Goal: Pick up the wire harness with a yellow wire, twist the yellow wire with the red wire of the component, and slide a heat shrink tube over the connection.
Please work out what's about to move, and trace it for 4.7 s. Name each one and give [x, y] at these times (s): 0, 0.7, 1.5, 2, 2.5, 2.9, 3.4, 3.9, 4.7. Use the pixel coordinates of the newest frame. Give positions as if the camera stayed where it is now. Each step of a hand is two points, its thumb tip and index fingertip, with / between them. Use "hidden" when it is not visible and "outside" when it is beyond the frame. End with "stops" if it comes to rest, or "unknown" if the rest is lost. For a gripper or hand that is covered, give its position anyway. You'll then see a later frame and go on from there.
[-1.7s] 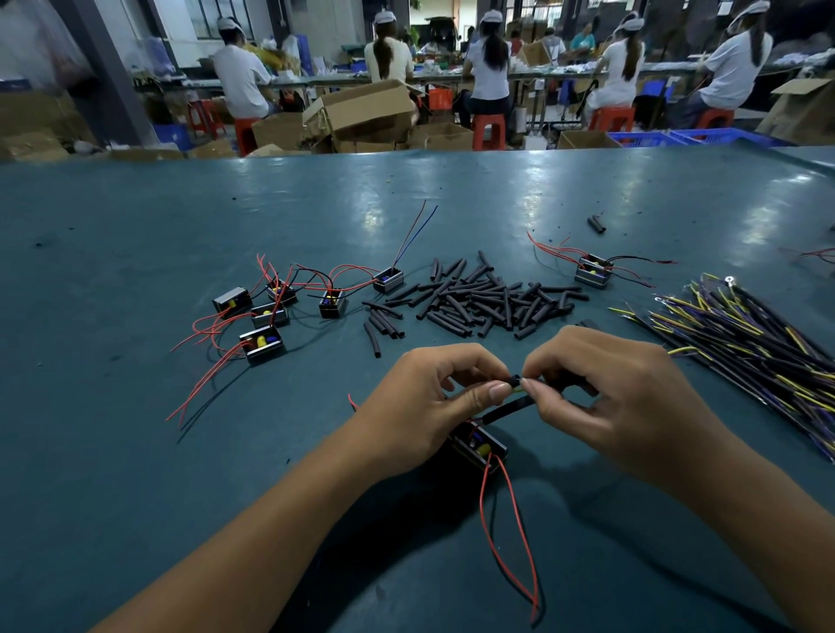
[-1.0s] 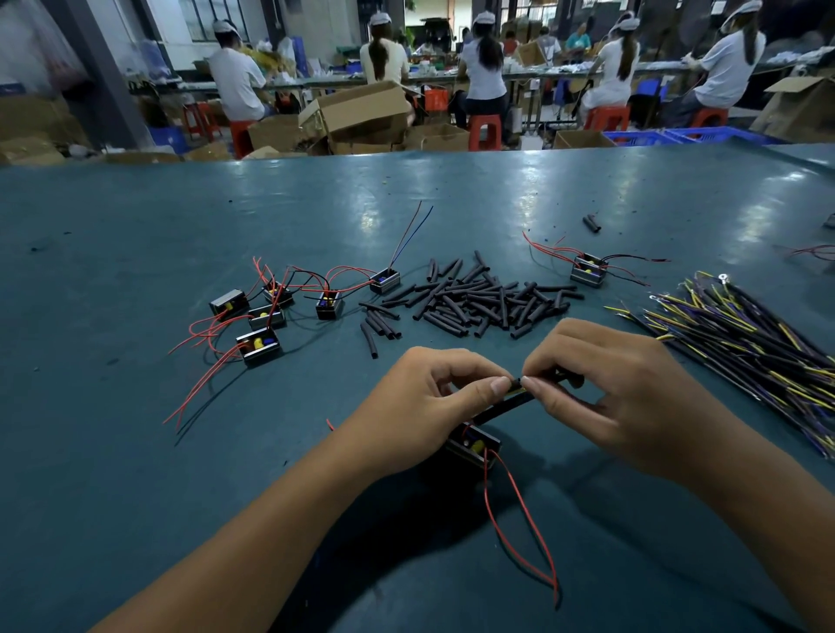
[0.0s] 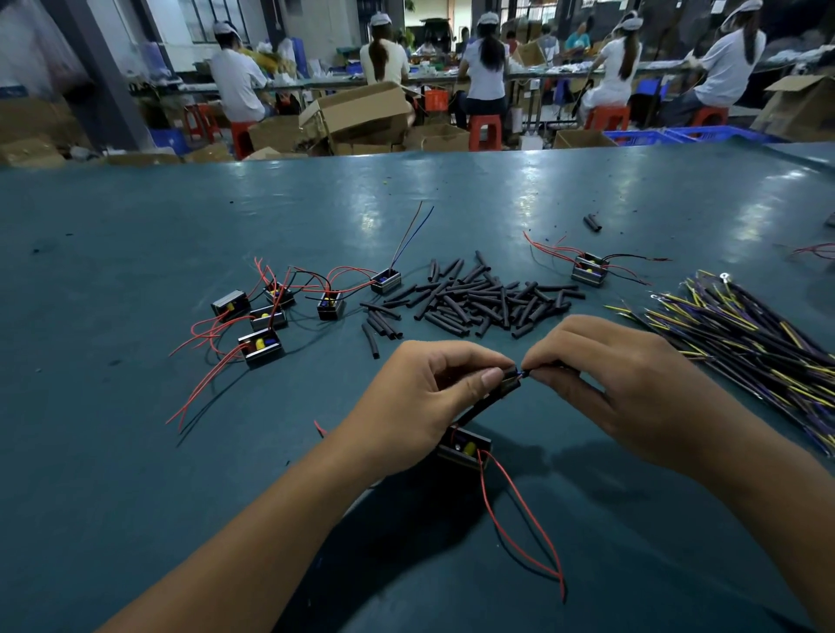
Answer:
black wire harness with yellow wire and attached components: [476, 411] [485, 381] [507, 368] [482, 374] [485, 373] [457, 367] [490, 391] [504, 404] [521, 377]
left hand: [496, 376]/[511, 369] [506, 385]/[497, 365] [504, 368]/[495, 369] [503, 377]/[501, 335] [503, 371]/[494, 362] [471, 331]/[456, 344] [491, 356]/[481, 363] [492, 356]/[487, 369] [468, 318]/[467, 360]
right hand: [537, 366]/[530, 366] [537, 366]/[530, 364] [534, 363]/[527, 362] [537, 359]/[536, 363] [535, 353]/[535, 357] [566, 318]/[558, 317] [494, 372]/[492, 374] [493, 371]/[498, 378] [508, 350]/[522, 369]

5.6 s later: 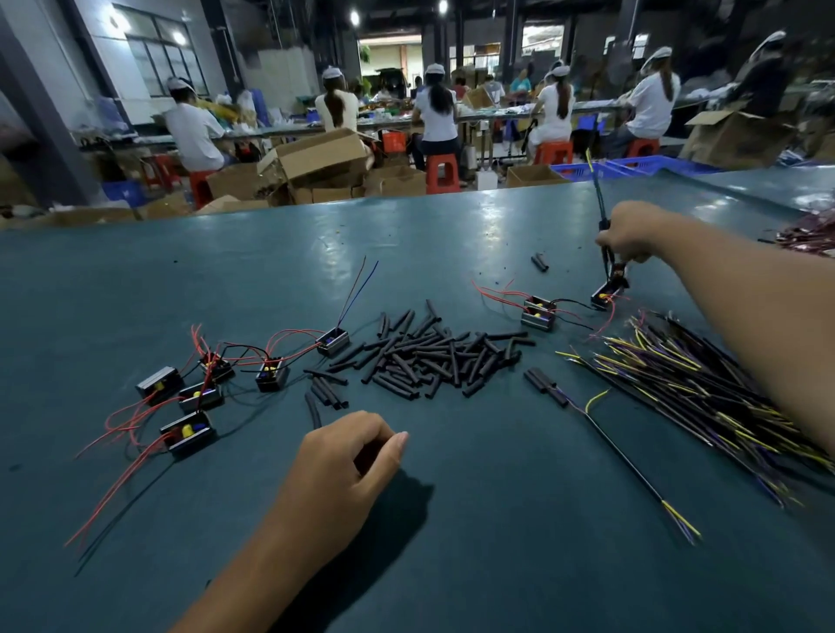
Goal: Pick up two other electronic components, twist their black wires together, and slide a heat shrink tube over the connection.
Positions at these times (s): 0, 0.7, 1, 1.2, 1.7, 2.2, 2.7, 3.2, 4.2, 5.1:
black wire harness with yellow wire and attached components: [609, 268] [589, 296] stops
small black component with red and black wires: [188, 435] [188, 435] [194, 424] [181, 392] [149, 367] [204, 375] [338, 489] [333, 508] [356, 541] [357, 548]
small black component with red and black wires: [273, 376] [273, 376] [273, 376] [273, 376] [210, 379] [332, 352] [492, 460] [498, 492] [491, 509] [482, 513]
left hand: [406, 431]/[387, 464] [290, 398]/[283, 385] [218, 422]/[171, 418] [206, 382]/[178, 394] [173, 342]/[157, 325] [244, 350]/[236, 324] [375, 517]/[355, 486] [382, 451]/[383, 454] [413, 453]/[411, 471] [414, 454]/[403, 472]
right hand: [602, 237]/[618, 252] [424, 330]/[437, 317] [357, 496]/[358, 459] [384, 490]/[379, 453] [331, 412]/[332, 400] [275, 365]/[303, 343] [442, 502]/[484, 454] [479, 520]/[479, 485] [453, 461]/[459, 469] [460, 479]/[469, 490]

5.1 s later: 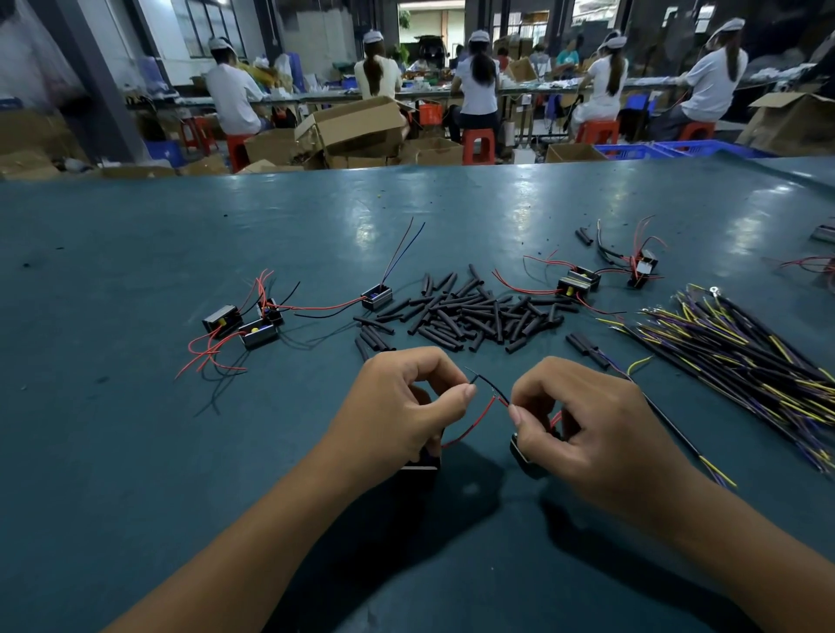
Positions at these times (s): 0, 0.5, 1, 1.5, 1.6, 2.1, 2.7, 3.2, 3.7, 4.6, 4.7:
small black component with red and black wires: [524, 452] [523, 451] [525, 452] [529, 448] [533, 447] [539, 450] [543, 446] [547, 446] [540, 450] stops
left hand: [469, 388]/[461, 402] [471, 388]/[477, 385] [471, 378]/[473, 382] [499, 398]/[501, 403] [503, 399]/[505, 406] [517, 413]/[518, 417] [519, 412]/[519, 420] [533, 418]/[526, 428] [530, 419]/[528, 427] [521, 436]/[522, 443] [513, 436]/[512, 438]
right hand: [517, 408]/[524, 419] [514, 411]/[498, 399] [512, 409]/[489, 375] [513, 405]/[492, 372] [524, 393]/[495, 370] [515, 398]/[523, 404] [534, 397]/[531, 392] [536, 400]/[537, 403] [527, 403]/[538, 421] [536, 429]/[546, 437] [536, 434]/[551, 446]

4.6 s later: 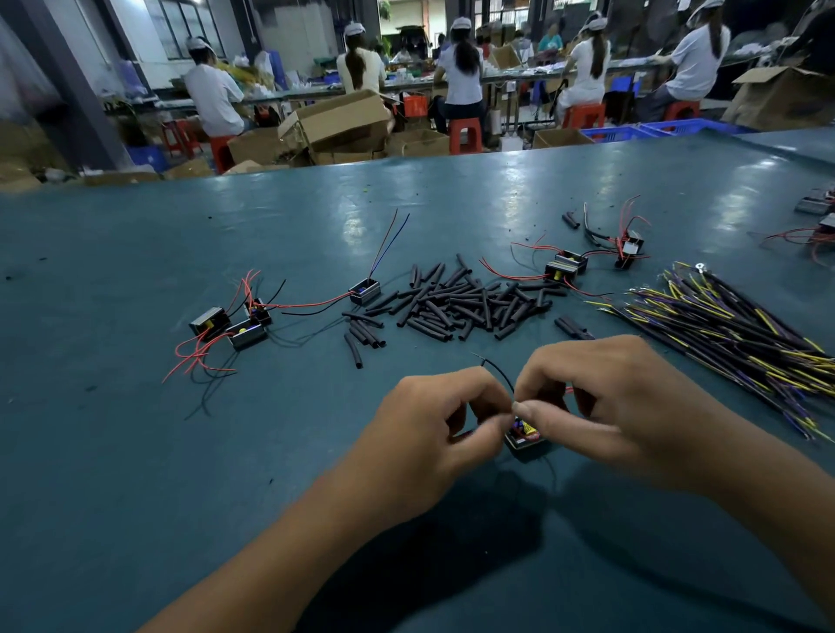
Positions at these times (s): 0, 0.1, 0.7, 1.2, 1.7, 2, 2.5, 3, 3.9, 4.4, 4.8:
small black component with red and black wires: [524, 435] [526, 435] [531, 440] [530, 444] [530, 448] [538, 456] [539, 453] stops
right hand: [518, 410]/[528, 417] [518, 414]/[532, 426] [523, 395]/[517, 399] [518, 398]/[522, 405] [526, 398]/[529, 398] [521, 412]/[505, 405] [519, 401]/[513, 400] [517, 394]/[529, 406] [509, 407]/[524, 414] [521, 401]/[515, 403] [521, 411]/[528, 414]

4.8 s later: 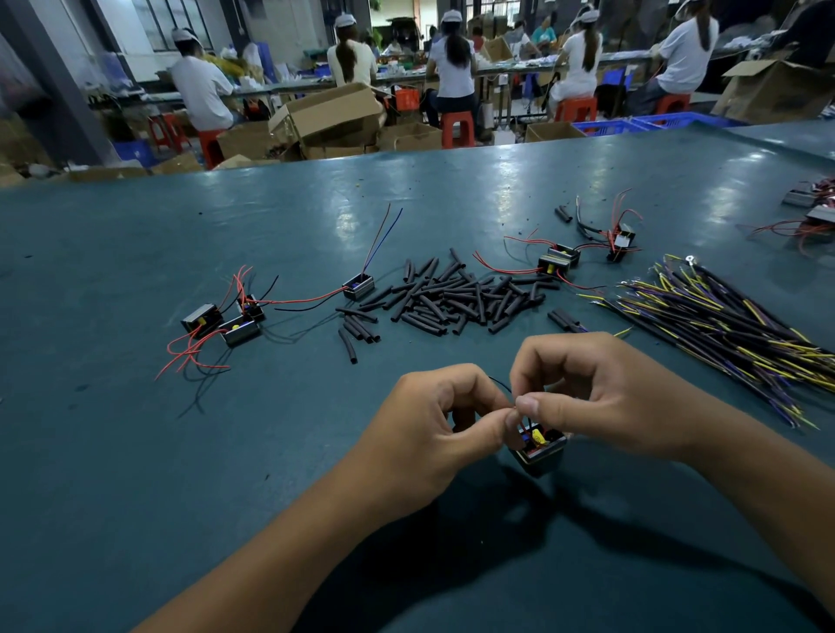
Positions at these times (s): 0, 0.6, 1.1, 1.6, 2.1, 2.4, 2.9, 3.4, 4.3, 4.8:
right hand: [514, 405]/[522, 408] [521, 405]/[515, 396] [517, 412]/[516, 403] [523, 408]/[524, 403] [528, 409]/[533, 406] [548, 394]/[549, 379] [512, 395]/[535, 415] [531, 400]/[523, 401] [532, 405]/[526, 401] [532, 413]/[537, 427]

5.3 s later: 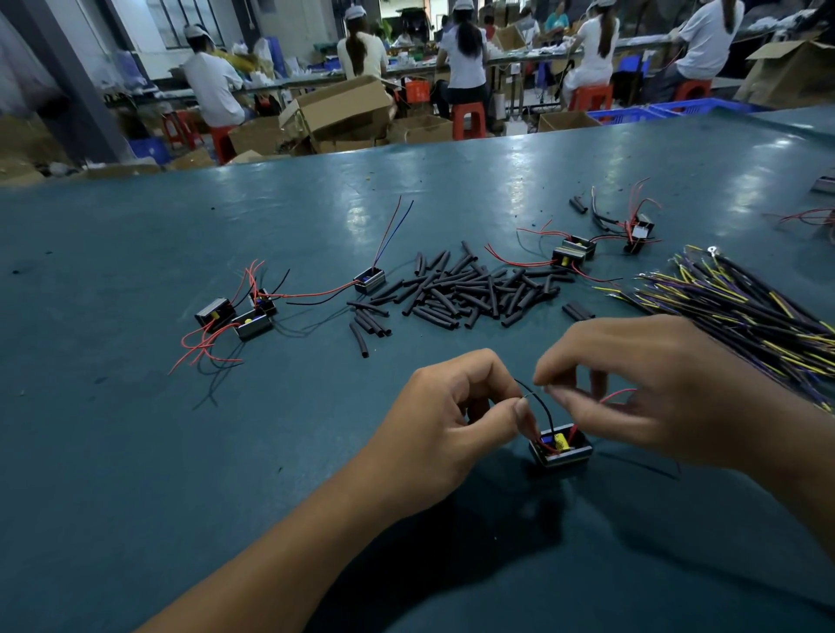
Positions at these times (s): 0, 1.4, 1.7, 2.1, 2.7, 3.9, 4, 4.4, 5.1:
small black component with red and black wires: hidden hidden hidden hidden hidden [433, 461] [437, 459] [437, 462] [455, 477]
black heat shrink tube: hidden hidden hidden hidden hidden [606, 289] [594, 286] [559, 309] [562, 329]
left hand: [526, 399]/[518, 417] [517, 399]/[517, 417] [522, 396]/[516, 412] [524, 398]/[516, 413] [527, 400]/[519, 417] [481, 392]/[496, 389] [466, 377]/[485, 370] [477, 367]/[481, 359] [537, 410]/[532, 404]
right hand: [550, 391]/[542, 389] [564, 345]/[555, 308] [539, 382]/[527, 370] [530, 389]/[530, 390] [536, 390]/[542, 396] [614, 293]/[623, 303] [616, 285]/[620, 295] [582, 290]/[574, 291] [584, 287]/[583, 300]

